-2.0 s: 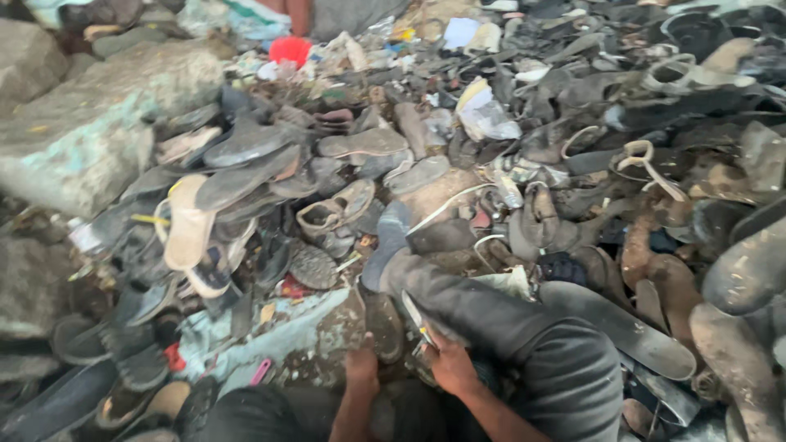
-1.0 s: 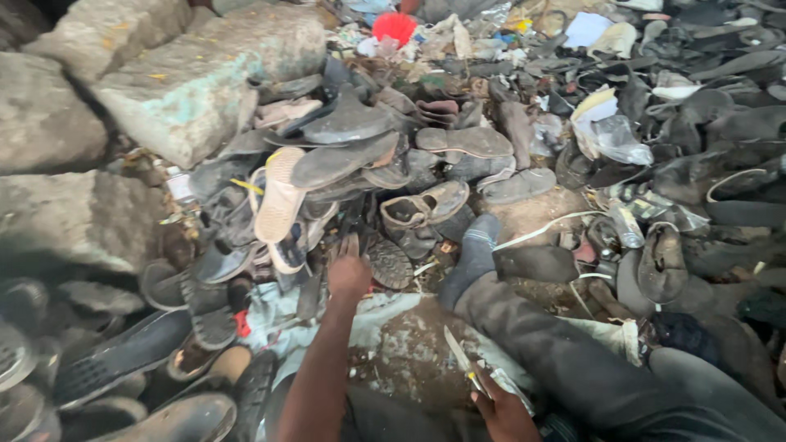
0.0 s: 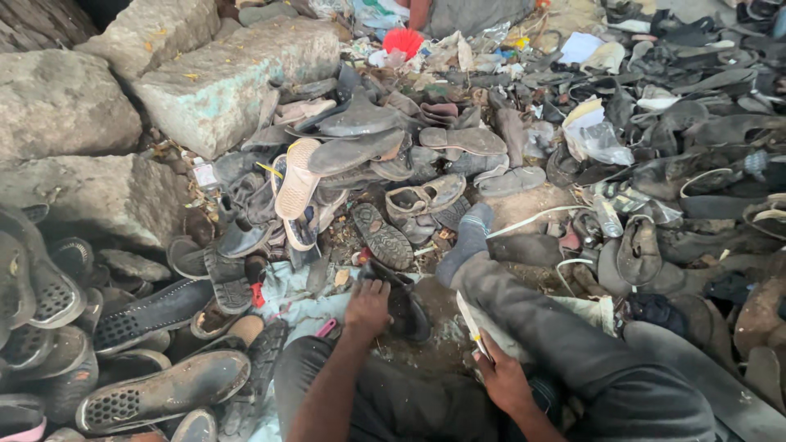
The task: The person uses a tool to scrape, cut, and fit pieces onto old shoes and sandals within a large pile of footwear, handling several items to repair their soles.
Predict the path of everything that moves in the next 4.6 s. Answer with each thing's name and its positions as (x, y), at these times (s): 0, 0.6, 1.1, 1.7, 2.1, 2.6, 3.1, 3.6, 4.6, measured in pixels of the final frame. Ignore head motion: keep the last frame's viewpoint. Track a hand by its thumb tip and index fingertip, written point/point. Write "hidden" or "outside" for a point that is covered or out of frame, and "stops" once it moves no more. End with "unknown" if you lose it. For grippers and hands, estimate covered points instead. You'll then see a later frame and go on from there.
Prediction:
knife with yellow band: (472, 327) (471, 328) (456, 329) (447, 335) (443, 338) (427, 337) (419, 328) (409, 351) (446, 337)
black shoe: (398, 302) (412, 301) (418, 305) (422, 302) (422, 299) (422, 301) (423, 298) (423, 301) (436, 303)
left hand: (395, 320)/(387, 280) (423, 317)/(406, 303) (435, 317)/(423, 315) (437, 316)/(428, 313) (434, 310)/(428, 307) (429, 304)/(423, 303) (422, 293)/(421, 295) (410, 284)/(411, 286) (451, 316)/(440, 314)
right hand: (472, 348)/(480, 318) (469, 352)/(478, 321) (457, 347)/(460, 327) (449, 354)/(454, 319) (439, 340)/(442, 330) (418, 333)/(420, 328) (412, 334)/(411, 339) (405, 354)/(409, 356) (434, 343)/(436, 336)

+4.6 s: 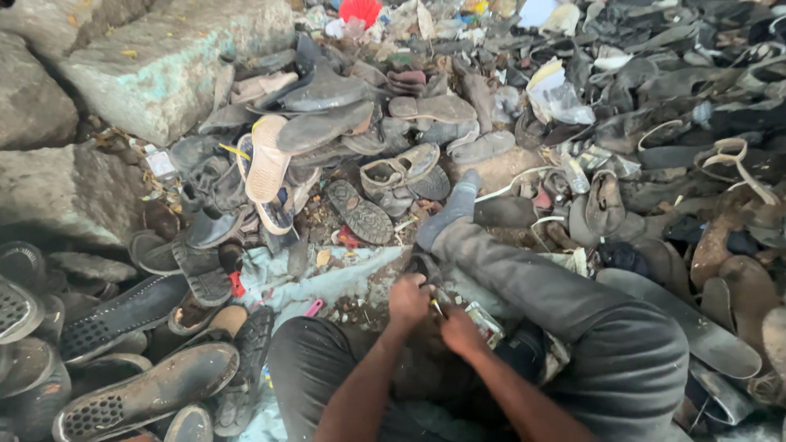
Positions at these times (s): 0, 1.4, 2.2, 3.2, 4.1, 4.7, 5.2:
knife with yellow band: (435, 303) (416, 324) (427, 334) (456, 296) (431, 303) (440, 303) (439, 290)
black shoe: (421, 273) (422, 280) (428, 281) (410, 254) (408, 255) (404, 253) (391, 290)
left hand: (437, 283)/(426, 282) (427, 274)/(423, 277) (409, 313)/(417, 304) (447, 273)/(438, 275) (421, 253)/(419, 261) (426, 283)/(424, 279) (429, 276)/(419, 284)
right hand: (424, 310)/(425, 304) (402, 324)/(405, 326) (417, 341)/(417, 335) (446, 300)/(446, 287) (424, 313)/(426, 297) (434, 313)/(437, 300) (429, 300)/(433, 292)

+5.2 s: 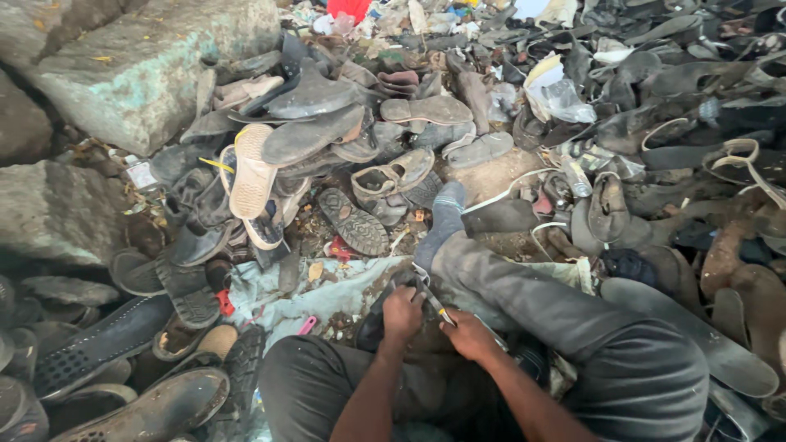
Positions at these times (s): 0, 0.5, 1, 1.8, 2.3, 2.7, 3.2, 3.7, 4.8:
knife with yellow band: (437, 306) (435, 315) (431, 321) (425, 329) (421, 327) (419, 332) (413, 331) (424, 358) (421, 314)
black shoe: (387, 304) (384, 312) (387, 305) (398, 292) (396, 291) (395, 291) (389, 294) (390, 289) (385, 295)
left hand: (426, 289)/(416, 297) (421, 288)/(411, 292) (413, 289)/(410, 295) (402, 286)/(400, 286) (397, 282)/(388, 292) (393, 284)/(389, 280) (390, 288)/(389, 279) (396, 276)/(391, 280) (410, 302)/(400, 308)
right hand: (427, 317)/(431, 308) (427, 329)/(432, 318) (425, 332)/(427, 318) (421, 339)/(425, 322) (421, 341)/(423, 327) (424, 353)/(425, 339) (419, 356)/(417, 339) (427, 374)/(425, 355) (415, 322)/(415, 315)

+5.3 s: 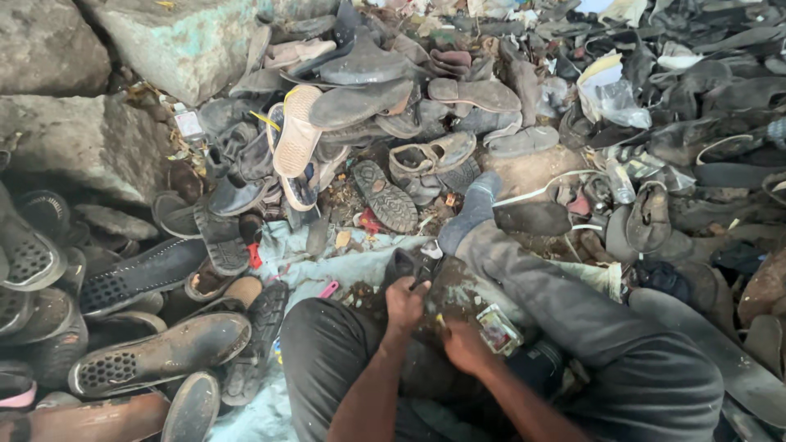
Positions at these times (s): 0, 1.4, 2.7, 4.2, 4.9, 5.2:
knife with yellow band: (438, 317) (465, 336) (449, 349) (449, 312) (457, 323) (474, 319)
black shoe: (408, 274) (440, 291) (439, 287) (437, 290) (448, 296) (448, 296)
black shoe upper piece: hidden hidden hidden hidden (360, 292) (420, 197)
left hand: (426, 280)/(419, 286) (467, 293)/(456, 289) (441, 273)/(437, 273) (420, 294)/(406, 299) (363, 279)/(352, 271) (428, 227)/(407, 215)
right hand: (434, 327)/(435, 327) (457, 343)/(454, 349) (443, 362)/(448, 351) (446, 323)/(442, 314) (470, 354)/(471, 328) (471, 334)/(473, 315)

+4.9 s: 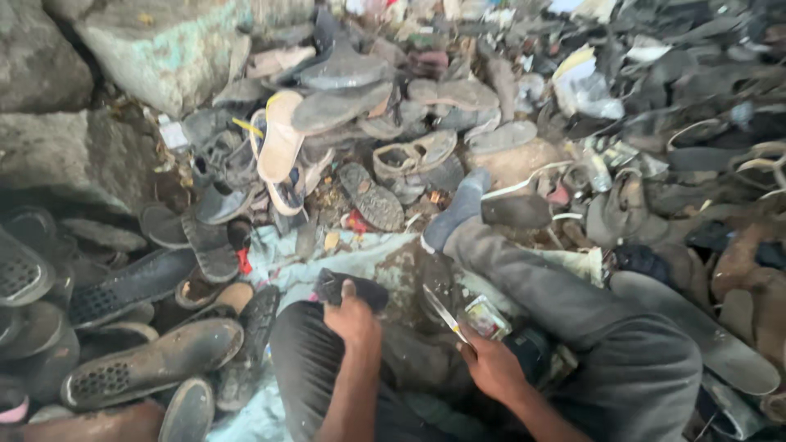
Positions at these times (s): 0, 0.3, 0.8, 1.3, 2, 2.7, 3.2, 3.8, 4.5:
knife with yellow band: (446, 316) (462, 310) (456, 316) (459, 301) (462, 282) (448, 293) (446, 294) (459, 292) (436, 302)
black shoe upper piece: (350, 291) (404, 195) hidden hidden hidden hidden hidden hidden hidden
black sneaker with yellow laces and cream sole: (280, 136) (280, 136) (280, 136) (280, 136) (280, 136) (280, 136) (334, 222) (402, 262) (417, 254)
left hand: (352, 277)/(341, 271) (413, 223)/(392, 213) (418, 272)/(407, 267) (578, 177)/(564, 129) (415, 290)/(417, 301) (277, 209)/(246, 191) (341, 229)/(348, 237) (388, 275)/(368, 267) (412, 282)/(408, 265)
right hand: (460, 344)/(460, 319) (459, 325)/(461, 306) (453, 324)/(447, 304) (453, 328)/(457, 320) (467, 307)/(472, 289) (447, 313)/(448, 285) (447, 311)/(450, 292) (458, 309)/(461, 290) (449, 336)/(456, 309)

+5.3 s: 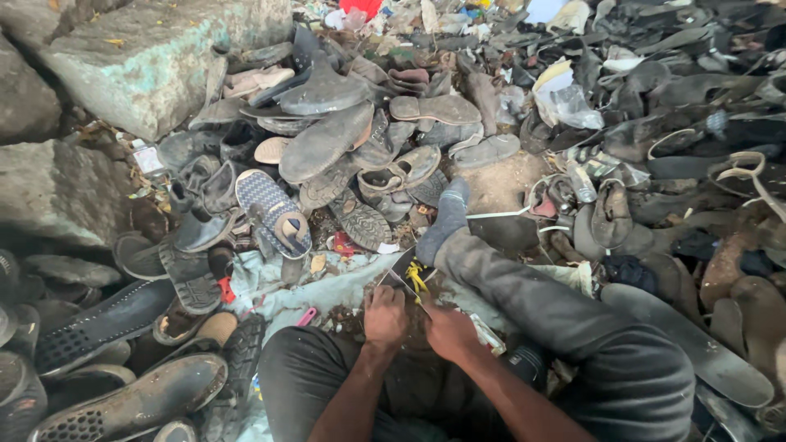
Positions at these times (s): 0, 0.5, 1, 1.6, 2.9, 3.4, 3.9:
knife with yellow band: (408, 289) (408, 294) (402, 292) (418, 315) (422, 339) (423, 319) (444, 332)
black sneaker with yellow laces and cream sole: (407, 277) (407, 280) (406, 278) (407, 280) (417, 288) (421, 288) (431, 294)
left hand: (406, 306)/(402, 297) (404, 307)/(401, 304) (406, 306)/(399, 306) (396, 296)/(394, 295) (410, 314)/(412, 311) (414, 317)/(416, 314) (431, 321)/(431, 308)
right hand: (421, 316)/(418, 291) (425, 329)/(425, 303) (423, 330)/(421, 311) (414, 323)/(415, 310) (415, 352)/(416, 341) (417, 361)/(422, 362) (437, 383)/(446, 351)

